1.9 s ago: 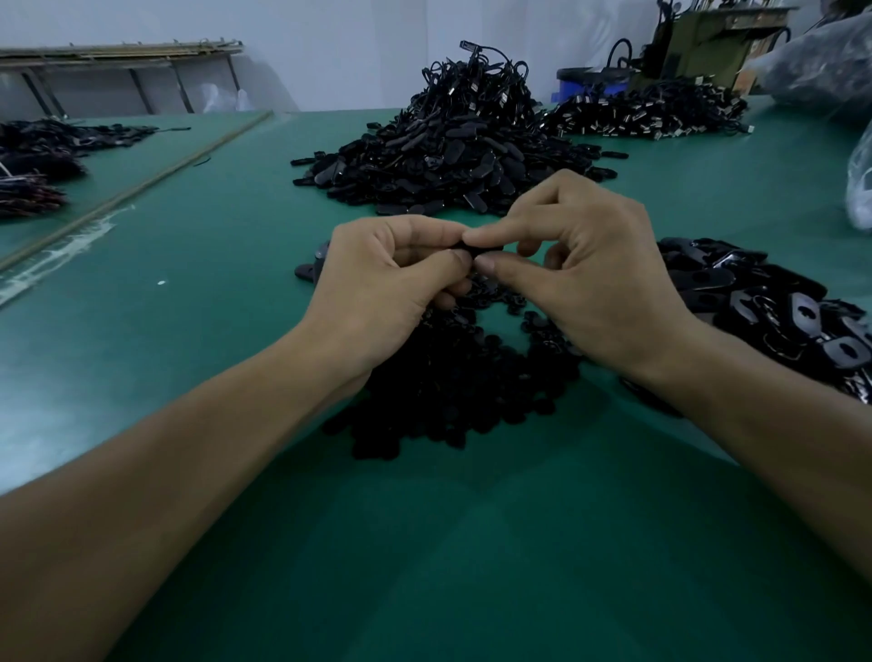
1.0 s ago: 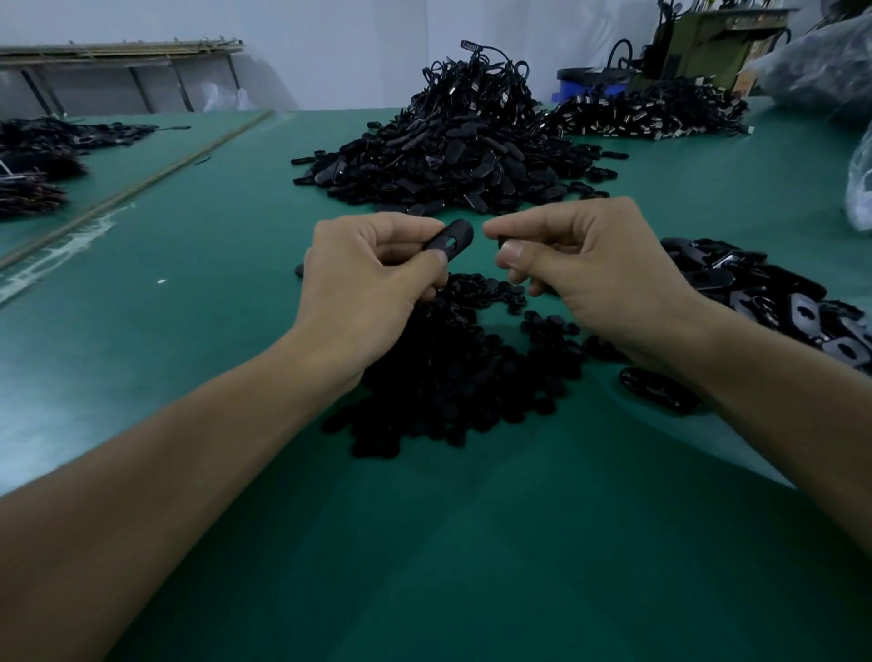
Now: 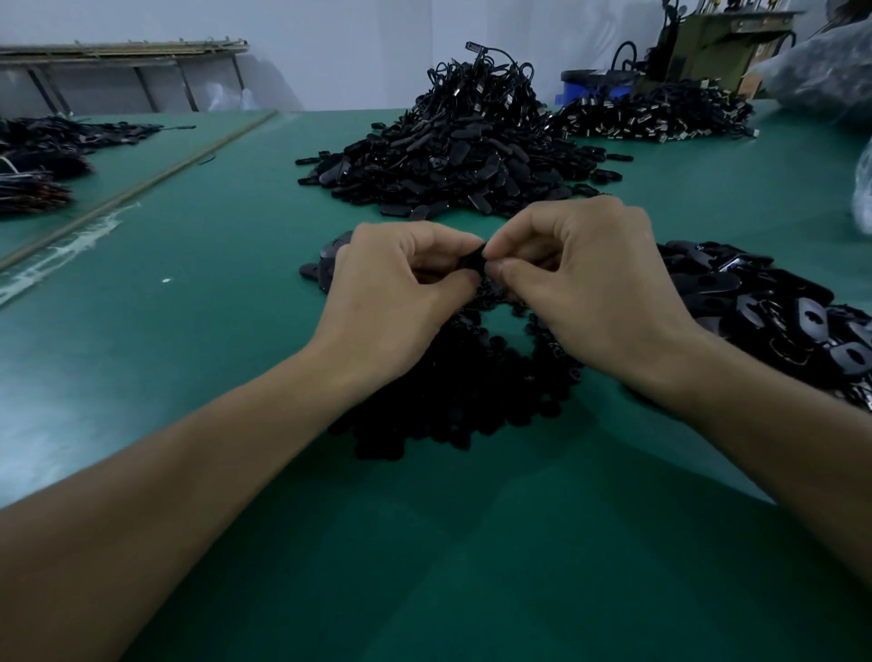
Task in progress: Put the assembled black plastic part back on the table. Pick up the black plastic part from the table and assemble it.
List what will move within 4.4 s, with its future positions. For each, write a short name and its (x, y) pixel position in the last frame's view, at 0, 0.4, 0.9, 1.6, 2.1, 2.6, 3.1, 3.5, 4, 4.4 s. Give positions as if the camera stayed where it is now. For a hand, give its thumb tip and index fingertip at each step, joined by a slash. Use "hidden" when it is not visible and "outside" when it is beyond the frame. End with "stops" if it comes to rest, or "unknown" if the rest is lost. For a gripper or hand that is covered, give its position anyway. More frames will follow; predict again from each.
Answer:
black oblong plastic shell: (471, 259) (464, 252) (475, 254) (473, 261) (472, 253) (382, 222) (358, 243) (364, 241) hidden hidden
black oblong plastic shell: hidden hidden hidden hidden hidden (555, 288) (557, 279) (531, 260) (488, 252) (485, 249)
left hand: (475, 278)/(492, 247) (465, 265)/(487, 250) (476, 268)/(486, 257) (473, 274)/(480, 257) (474, 269)/(475, 252) (368, 228)/(377, 197) (353, 229)/(352, 227) (363, 235)/(355, 227) (480, 273)/(493, 248) (466, 248)/(469, 236)
right hand: (495, 262)/(481, 260) (480, 258)/(470, 246) (488, 265)/(486, 238) (491, 272)/(492, 262) (489, 260)/(488, 255) (565, 278)/(534, 259) (564, 256)/(542, 248) (539, 245)/(515, 210) (504, 240)/(504, 238) (508, 239)/(504, 247)

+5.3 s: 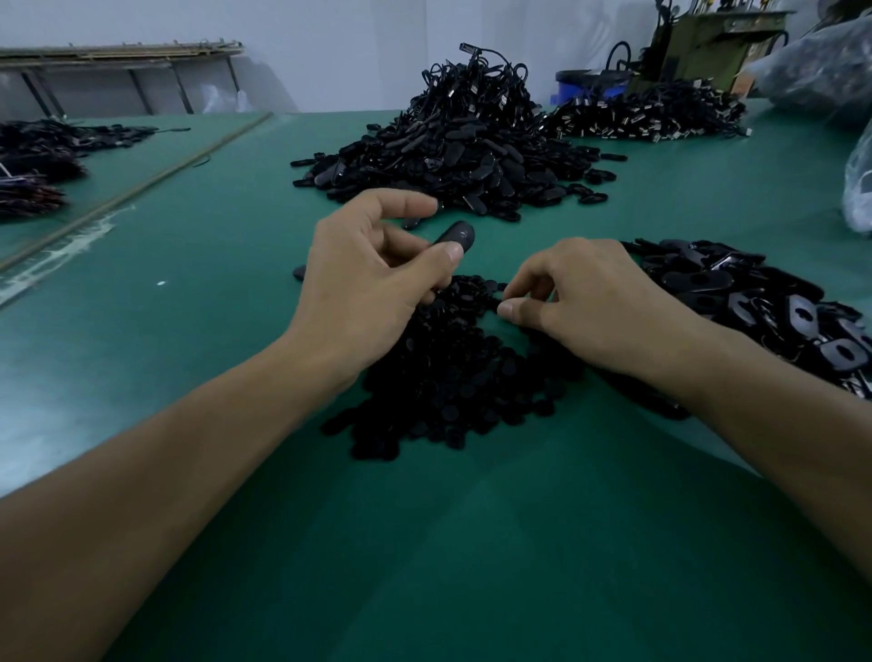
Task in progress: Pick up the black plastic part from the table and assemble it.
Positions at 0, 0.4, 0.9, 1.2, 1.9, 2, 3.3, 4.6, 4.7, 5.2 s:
black oblong plastic shell: (451, 242) (451, 253) (449, 259) (448, 254) (443, 257) (446, 256) (459, 254) (459, 252) (455, 251) (469, 257)
small round black button: hidden hidden hidden hidden (513, 308) (513, 308) (484, 251) hidden hidden hidden
left hand: (453, 245)/(437, 213) (464, 237)/(465, 235) (443, 233)/(447, 221) (436, 246)/(429, 239) (427, 247)/(428, 241) (429, 252)/(427, 243) (447, 261)/(442, 249) (464, 259)/(465, 241) (464, 258)/(462, 242) (467, 270)/(460, 243)
right hand: (495, 302)/(501, 303) (499, 308)/(492, 303) (515, 267)/(485, 258) (528, 263)/(501, 282) (515, 299)/(515, 309) (513, 302)/(517, 311) (489, 256)/(486, 250) (472, 258)/(464, 248) (472, 260)/(458, 247) (478, 262)/(479, 252)

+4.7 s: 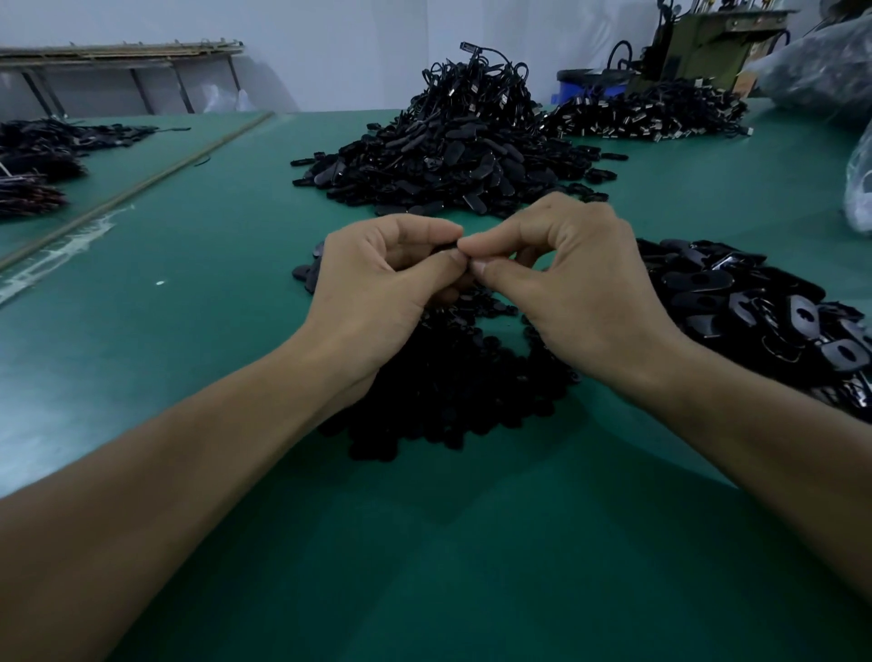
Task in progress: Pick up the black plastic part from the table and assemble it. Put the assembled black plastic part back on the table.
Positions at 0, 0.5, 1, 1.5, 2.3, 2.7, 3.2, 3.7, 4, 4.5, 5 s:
black oblong plastic shell: (454, 251) (468, 257) (467, 262) (398, 228) (355, 247) (356, 246) hidden hidden hidden hidden hidden
black oblong plastic shell: hidden hidden hidden hidden (568, 278) (553, 269) (477, 257) (474, 248) (470, 248) (445, 242) (438, 250)
left hand: (463, 258)/(461, 242) (466, 270)/(459, 243) (467, 280)/(462, 258) (396, 244)/(403, 213) (361, 250)/(350, 237) (360, 248)/(349, 230) (476, 279)/(480, 250) (456, 251)/(461, 222) (449, 254)/(454, 233) (424, 242)/(429, 224) (426, 255)/(426, 236)
right hand: (471, 260)/(456, 247) (477, 263)/(477, 252) (478, 265)/(485, 263) (527, 253)/(526, 242) (567, 279)/(568, 277) (542, 270)/(535, 247) (482, 238)/(474, 254) (493, 241)/(479, 230) (500, 241)/(485, 236) (492, 298)/(483, 298) (499, 290)/(484, 288)

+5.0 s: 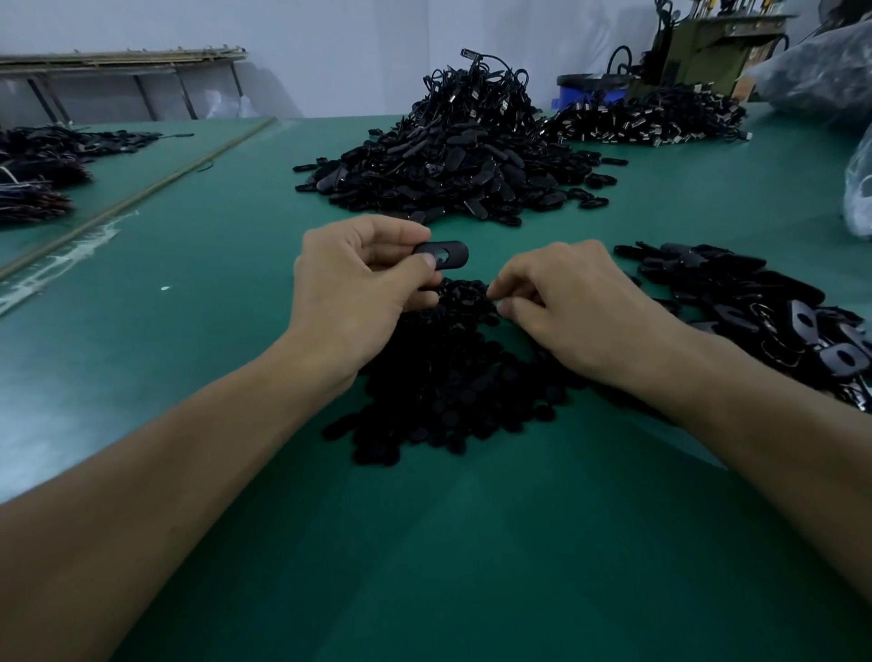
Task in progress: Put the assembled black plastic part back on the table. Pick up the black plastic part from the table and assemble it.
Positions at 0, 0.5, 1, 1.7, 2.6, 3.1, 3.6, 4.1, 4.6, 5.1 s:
black oblong plastic shell: (440, 255) (440, 255) (463, 250) (467, 254) (453, 262) (463, 264) (471, 269) (466, 268) (362, 235) (353, 257)
small round black button: (495, 302) (485, 287) (489, 249) (483, 254) hidden hidden hidden hidden hidden hidden
left hand: (428, 261)/(427, 242) (429, 261)/(426, 243) (450, 260)/(443, 241) (462, 263)/(458, 245) (470, 273)/(462, 257) (465, 279)/(461, 257) (470, 285)/(469, 265) (460, 282)/(457, 268) (366, 242)/(361, 207) (371, 257)/(362, 240)
right hand: (500, 295)/(485, 293) (490, 277)/(482, 287) (486, 260)/(491, 241) (484, 255)/(486, 253) (479, 270)/(456, 258) (478, 276)/(471, 262) (478, 274)/(486, 271) (471, 273)/(475, 272) (546, 288)/(555, 299) (555, 284)/(530, 264)

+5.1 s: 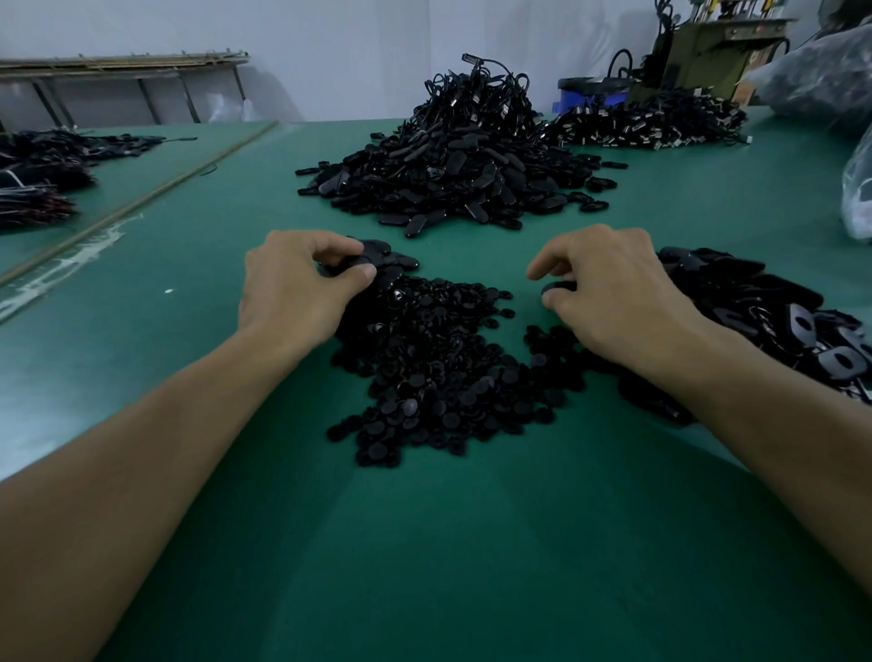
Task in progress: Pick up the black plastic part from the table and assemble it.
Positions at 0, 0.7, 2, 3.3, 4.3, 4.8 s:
black oblong plastic shell: (560, 288) (477, 277) (451, 262) (465, 271) (447, 278) (463, 267)
left hand: (372, 261)/(363, 243) (467, 278)/(472, 256) (438, 272)/(439, 252) (466, 285)/(466, 259) (459, 284)/(463, 267) (465, 281)/(466, 258)
right hand: (556, 287)/(531, 267) (480, 283)/(486, 255) (514, 259)/(512, 270) (482, 268)/(476, 266) (469, 283)/(457, 272) (476, 273)/(476, 266)

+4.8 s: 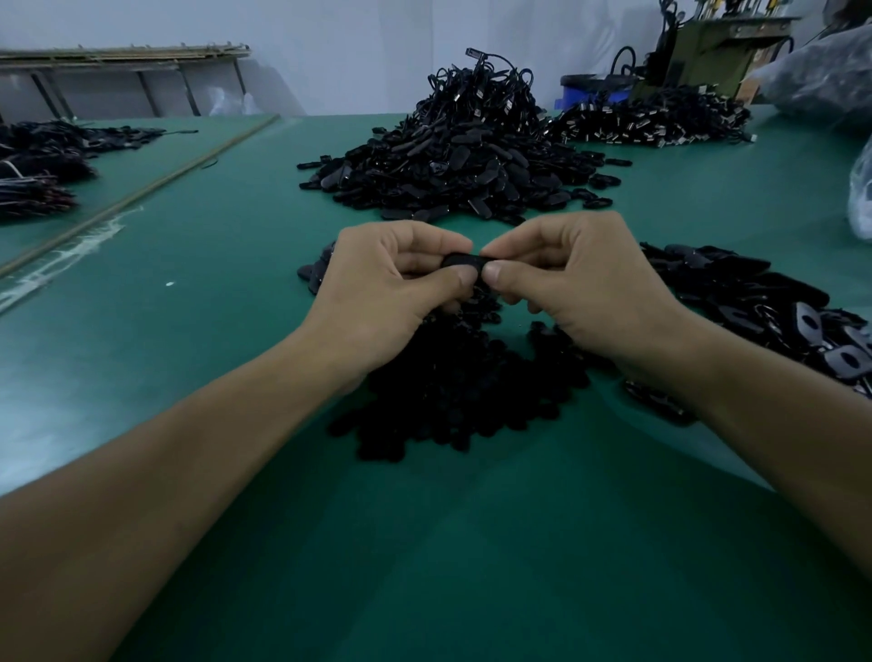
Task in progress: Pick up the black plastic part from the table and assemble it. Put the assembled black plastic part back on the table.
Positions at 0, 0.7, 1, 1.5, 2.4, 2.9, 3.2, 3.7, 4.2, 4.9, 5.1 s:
black oblong plastic shell: (467, 262) (468, 265) (382, 224) (359, 255) hidden hidden hidden hidden hidden hidden hidden
black oblong plastic shell: hidden hidden hidden hidden (558, 300) (558, 300) (558, 300) (560, 291) (551, 294) (538, 290) (536, 296)
black oblong plastic shell: hidden hidden hidden (578, 274) (583, 267) (573, 256) hidden hidden hidden hidden hidden
left hand: (470, 276)/(471, 253) (465, 284)/(463, 267) (369, 231)/(375, 195) (370, 249)/(360, 239) (442, 263)/(445, 266) (471, 265)/(469, 275) (465, 266)/(466, 274) (456, 265)/(457, 273) stops
right hand: (481, 268)/(480, 261) (480, 268)/(479, 271) (550, 279)/(569, 275) (547, 279)/(564, 271) (562, 258)/(545, 244) (530, 255)/(557, 255) (521, 270)/(543, 273) (530, 293)/(544, 295) (528, 299)/(537, 270) (518, 296)/(533, 286) (517, 298)/(528, 279)

